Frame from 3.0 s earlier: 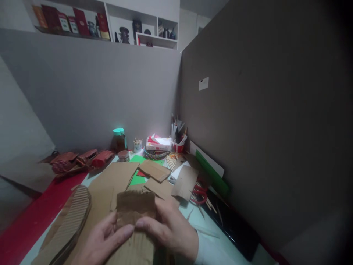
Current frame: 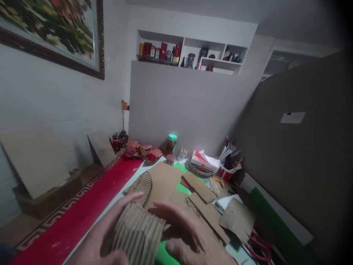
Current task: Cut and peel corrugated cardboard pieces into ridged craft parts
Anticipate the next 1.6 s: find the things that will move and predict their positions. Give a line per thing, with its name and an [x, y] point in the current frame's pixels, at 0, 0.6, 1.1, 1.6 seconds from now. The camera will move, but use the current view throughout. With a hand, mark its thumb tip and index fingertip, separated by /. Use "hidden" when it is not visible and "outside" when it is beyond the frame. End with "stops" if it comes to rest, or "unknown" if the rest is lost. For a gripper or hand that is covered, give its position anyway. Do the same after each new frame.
corrugated cardboard strip: [138, 234] [132, 195] [139, 188] [138, 192]
left hand: [125, 244]/[135, 192] [115, 180]/[143, 158] [134, 176]/[141, 167] [130, 194]/[139, 177]
right hand: [166, 257]/[160, 206] [143, 197]/[137, 165] [140, 196]/[145, 163] [137, 209]/[143, 169]

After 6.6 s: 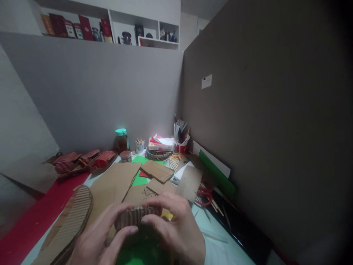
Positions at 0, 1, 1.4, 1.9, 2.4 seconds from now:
corrugated cardboard strip: [138, 218] [135, 235] [141, 233] [139, 244] [135, 261]
left hand: [129, 221]/[130, 203] [132, 219]/[139, 217] [140, 223]/[144, 214] [136, 221]/[140, 224] [135, 228]/[140, 223]
right hand: [144, 219]/[142, 208] [141, 223]/[146, 234] [141, 225]/[143, 230] [146, 225]/[127, 228] [148, 230]/[125, 230]

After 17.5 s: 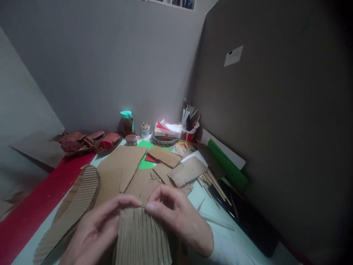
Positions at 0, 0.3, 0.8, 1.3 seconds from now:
corrugated cardboard strip: [142, 237] [141, 240] [142, 245] [139, 245]
right hand: [144, 208]/[150, 210] [142, 209]/[149, 213] [143, 210]/[148, 216] [145, 207]/[147, 221]

